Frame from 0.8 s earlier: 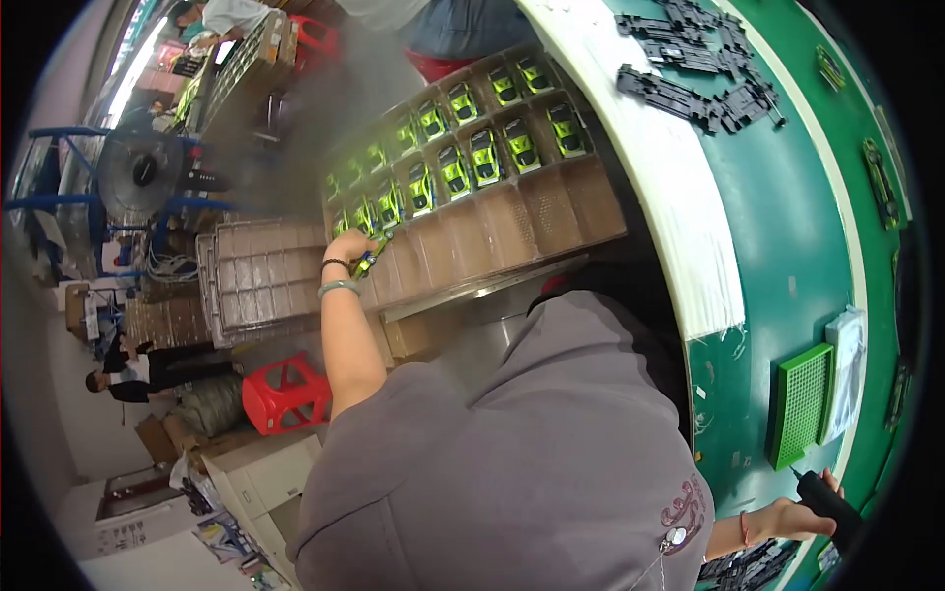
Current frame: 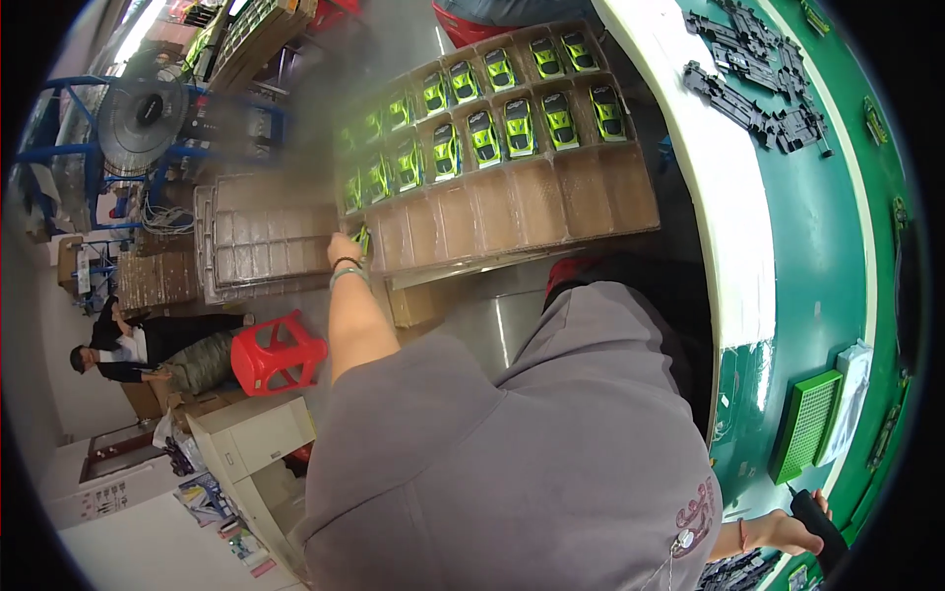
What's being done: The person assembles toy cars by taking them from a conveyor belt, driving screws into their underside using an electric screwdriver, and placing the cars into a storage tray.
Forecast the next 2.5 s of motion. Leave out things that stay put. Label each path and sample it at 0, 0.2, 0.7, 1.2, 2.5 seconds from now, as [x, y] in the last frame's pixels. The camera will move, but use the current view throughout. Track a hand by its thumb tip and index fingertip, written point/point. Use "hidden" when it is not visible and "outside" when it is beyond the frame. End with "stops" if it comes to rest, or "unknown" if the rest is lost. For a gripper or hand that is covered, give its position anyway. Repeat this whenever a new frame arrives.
lime green toy car: [362, 244] [377, 226] hidden hidden hidden
black electric screwdriver: [818, 525] [802, 554] [806, 544] [800, 548] [800, 557]
left hand: [353, 243]/[345, 243] [371, 183]/[370, 186] unknown
right hand: [824, 534]/[831, 478] [800, 566]/[813, 522] [792, 550]/[811, 502] [787, 556]/[806, 503] [784, 565]/[807, 510]

